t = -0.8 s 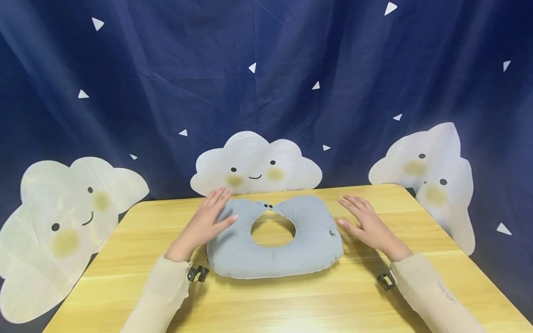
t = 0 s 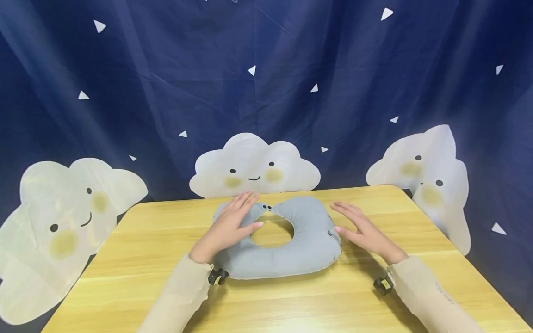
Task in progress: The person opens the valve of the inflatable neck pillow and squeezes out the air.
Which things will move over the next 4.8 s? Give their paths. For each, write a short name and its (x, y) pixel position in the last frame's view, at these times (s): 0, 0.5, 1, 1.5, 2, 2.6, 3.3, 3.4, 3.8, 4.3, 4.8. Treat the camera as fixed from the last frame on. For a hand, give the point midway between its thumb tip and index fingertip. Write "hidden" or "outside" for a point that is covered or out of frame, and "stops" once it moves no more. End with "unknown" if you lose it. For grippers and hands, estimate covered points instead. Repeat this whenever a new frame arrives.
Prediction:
left hand: (259, 209) (274, 214) unknown
right hand: (333, 219) (330, 225) (328, 230) (327, 230) (327, 230) (324, 230) stops

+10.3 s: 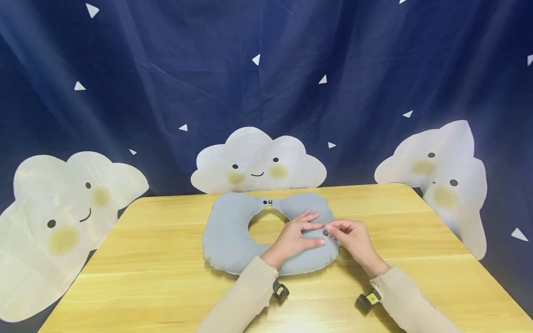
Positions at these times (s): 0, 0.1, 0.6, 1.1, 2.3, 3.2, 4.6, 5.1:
left hand: (324, 234) (324, 234) (322, 235) (319, 236) (318, 237) (317, 238) (317, 242) (316, 243)
right hand: (327, 229) (327, 231) (326, 231) (325, 232) (320, 239) (322, 243) stops

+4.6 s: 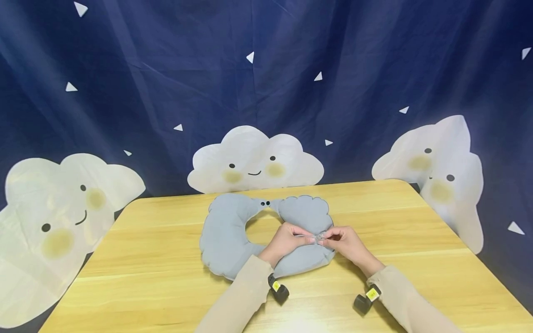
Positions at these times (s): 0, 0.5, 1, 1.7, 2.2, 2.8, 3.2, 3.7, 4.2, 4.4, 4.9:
left hand: (315, 240) (314, 241) (314, 239) (311, 237) (299, 220) (227, 196) (218, 201) (221, 206) (232, 208) (234, 207) (234, 203)

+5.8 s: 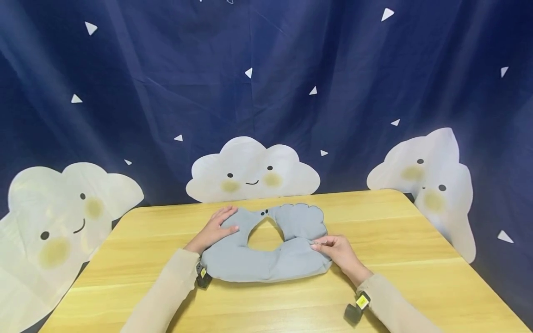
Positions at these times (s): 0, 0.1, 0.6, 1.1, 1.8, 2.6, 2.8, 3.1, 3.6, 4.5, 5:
left hand: (235, 218) (236, 219) (237, 222) (237, 225) (238, 226) (238, 227) (238, 227) (238, 227) (238, 228) (237, 226) (230, 231)

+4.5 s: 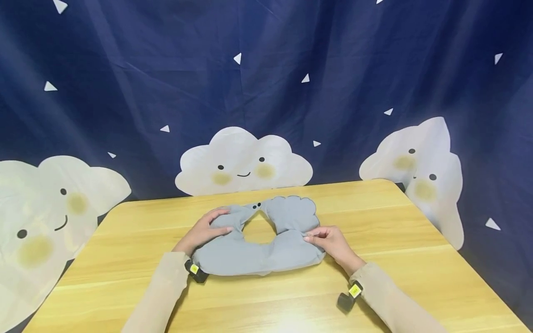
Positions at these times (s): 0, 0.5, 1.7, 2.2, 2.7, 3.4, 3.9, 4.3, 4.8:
left hand: (228, 220) (221, 225) (233, 259) (234, 260) (236, 263) (237, 262) stops

